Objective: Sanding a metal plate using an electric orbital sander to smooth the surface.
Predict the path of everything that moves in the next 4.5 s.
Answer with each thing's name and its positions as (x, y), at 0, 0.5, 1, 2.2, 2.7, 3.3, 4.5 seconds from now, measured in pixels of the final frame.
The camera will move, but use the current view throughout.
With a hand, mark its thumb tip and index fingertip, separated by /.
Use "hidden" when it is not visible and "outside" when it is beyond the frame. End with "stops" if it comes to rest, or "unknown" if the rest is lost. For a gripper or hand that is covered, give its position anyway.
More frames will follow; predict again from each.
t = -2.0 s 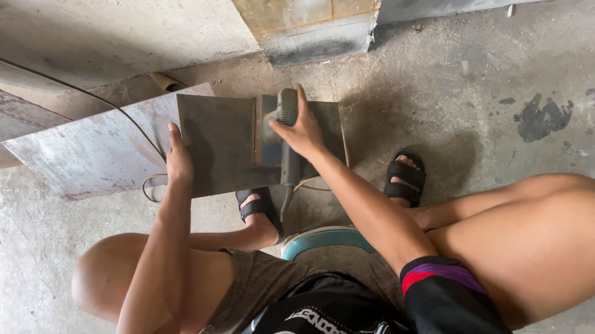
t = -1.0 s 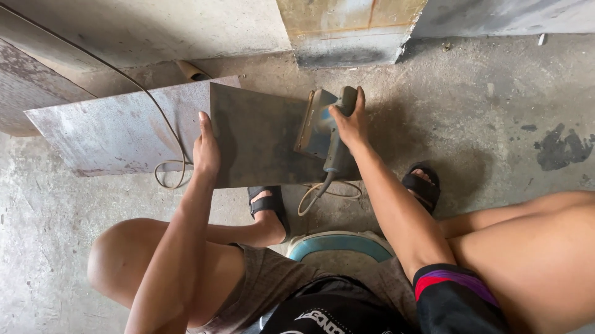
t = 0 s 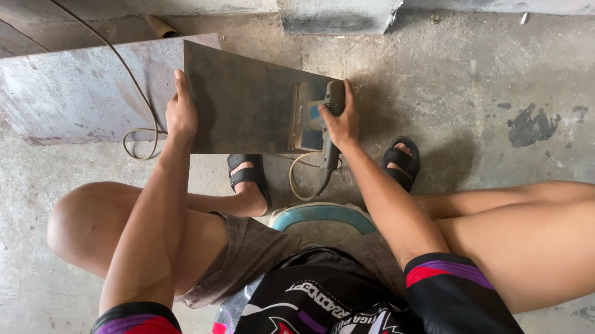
gray and blue electric orbital sander: (319, 117) (347, 119) (342, 121) (336, 104) (281, 80) (308, 61) (351, 91)
dark rectangular metal plate: (257, 105) (259, 105) (263, 106) (254, 101) (240, 81) (253, 45) (310, 86)
left hand: (176, 72)/(192, 97) (184, 68)/(201, 96) (186, 70)/(201, 96) (187, 66)/(195, 76) (163, 43)/(227, 40) outside (327, 9)/(301, 11)
right hand: (319, 107)/(346, 78) (346, 104)/(375, 84) (339, 111)/(366, 86) (343, 89)/(365, 65) (289, 72)/(310, 23) (316, 67)/(346, 29) (358, 85)/(389, 64)

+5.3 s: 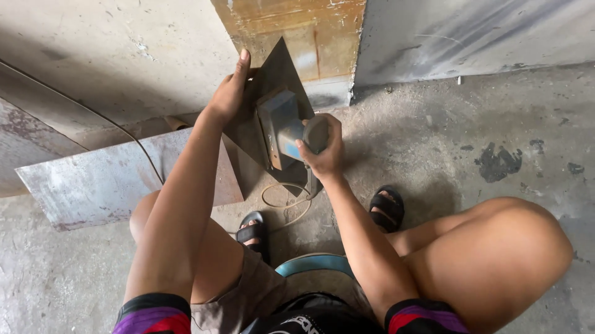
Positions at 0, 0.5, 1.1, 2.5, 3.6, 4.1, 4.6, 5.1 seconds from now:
gray and blue electric orbital sander: (291, 135) (281, 125) (262, 137) (241, 142) (310, 133) (382, 119) (364, 120) (359, 125)
dark rectangular metal plate: (265, 107) (254, 112) (254, 104) (249, 107) (263, 111) (298, 90) (310, 84) (305, 74)
left hand: (251, 49)/(262, 75) (215, 57)/(240, 85) (187, 47)/(232, 83) (153, 52)/(232, 66) (232, 86)/(231, 86) (286, 37)/(284, 35) (294, 25)/(289, 21) (289, 4)/outside
right hand: (296, 141)/(319, 116) (288, 134)/(306, 113) (272, 147)/(280, 129) (253, 152)/(262, 132) (319, 123)/(338, 119) (402, 112)/(420, 117) (379, 113)/(397, 118) (374, 116)/(391, 122)

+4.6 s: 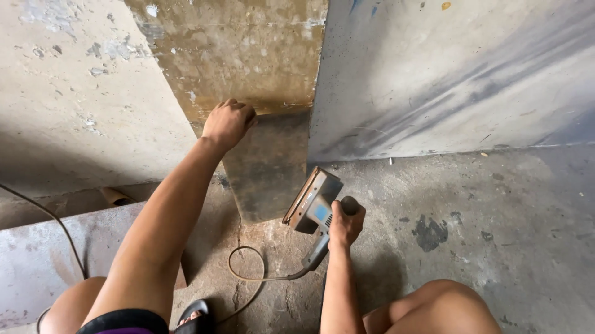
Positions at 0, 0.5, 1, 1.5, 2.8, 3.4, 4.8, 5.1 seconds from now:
gray and blue electric orbital sander: (319, 208) (315, 211) (285, 214) (251, 193) (273, 186) (271, 191) (272, 186) (271, 186)
left hand: (253, 122)/(249, 118) (250, 106)/(250, 87) (301, 287)/(287, 257) (286, 238)/(274, 228) (246, 213)/(241, 206) (245, 209)/(242, 206) (247, 203)/(246, 205) (249, 205)/(247, 207)
right hand: (333, 203)/(348, 206) (328, 203)/(343, 207) (285, 213)/(309, 208) (244, 218)/(270, 197) (301, 189)/(298, 196) (299, 192)/(293, 200) (301, 186)/(298, 195) (303, 186)/(299, 194)

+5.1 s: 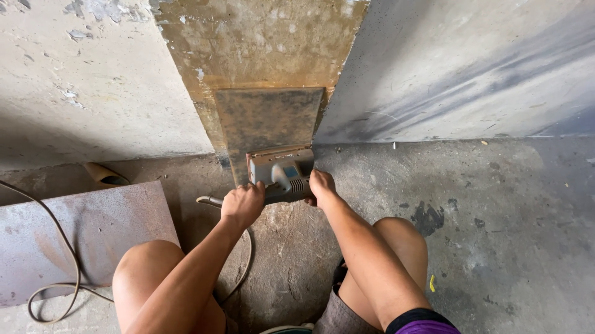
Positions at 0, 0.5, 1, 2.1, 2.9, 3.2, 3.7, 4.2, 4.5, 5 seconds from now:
gray and blue electric orbital sander: (281, 173) (281, 175) (281, 174) (284, 153) (274, 143) (277, 158) (277, 152) (271, 135) (272, 133) (264, 148)
left hand: (257, 193)/(255, 195) (256, 194)/(254, 196) (255, 194)/(253, 194) (254, 176)/(251, 168) (241, 168)/(238, 157) (244, 179)/(247, 172) (243, 174)/(243, 166) (233, 164)/(233, 149) (235, 162)/(234, 149) (227, 172)/(229, 159)
right hand: (314, 175)/(308, 183) (316, 174)/(309, 183) (316, 172)/(309, 181) (315, 159)/(309, 166) (300, 147)/(298, 157) (302, 165)/(298, 172) (303, 159)/(300, 166) (292, 135)/(297, 145) (286, 130)/(297, 142) (268, 151)/(280, 159)

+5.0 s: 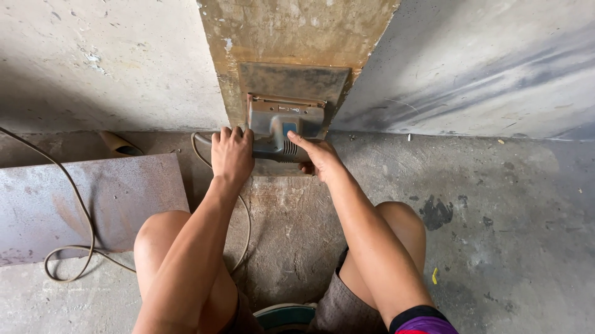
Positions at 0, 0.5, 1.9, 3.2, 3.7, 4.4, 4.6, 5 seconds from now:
gray and blue electric orbital sander: (284, 129) (286, 143) (291, 110) (298, 101) (291, 102) (283, 104) (283, 104) (289, 104)
left hand: (243, 151)/(247, 138) (250, 161)/(253, 156) (248, 134)/(253, 126) (256, 129)/(258, 118) (251, 132)/(250, 121) (241, 139)/(241, 122) (243, 139)/(242, 124) (247, 139)/(248, 122)
right hand: (289, 131)/(298, 142) (293, 141)/(302, 160) (316, 116)/(314, 123) (328, 105)/(323, 112) (320, 107)/(314, 114) (313, 108)/(307, 114) (314, 109)/(309, 114) (321, 108)/(315, 113)

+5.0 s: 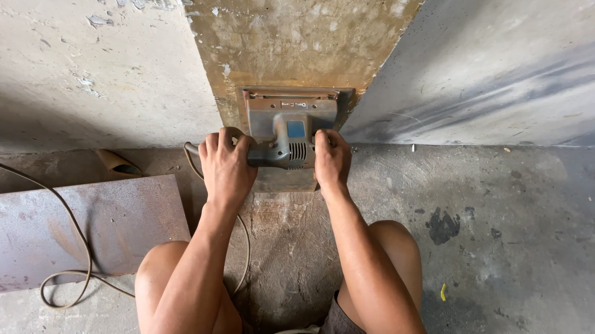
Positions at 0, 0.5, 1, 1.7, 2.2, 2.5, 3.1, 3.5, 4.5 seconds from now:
gray and blue electric orbital sander: (289, 129) (296, 129) (300, 129) (306, 128) (309, 127) (308, 127) (302, 127) (297, 127) (289, 128)
left hand: (246, 166)/(247, 149) (253, 164)/(253, 148) (256, 164)/(259, 146) (264, 158)/(265, 145) (270, 152)/(269, 146) (270, 153)/(268, 145) (262, 152)/(261, 145) (256, 155)/(256, 145) (246, 166)/(247, 147)
right hand: (323, 132)/(317, 137) (328, 133)/(321, 139) (333, 132)/(326, 140) (337, 132)/(331, 139) (341, 131)/(334, 138) (340, 131)/(333, 139) (335, 131)/(327, 139) (330, 132)/(323, 137) (322, 133)/(316, 137)

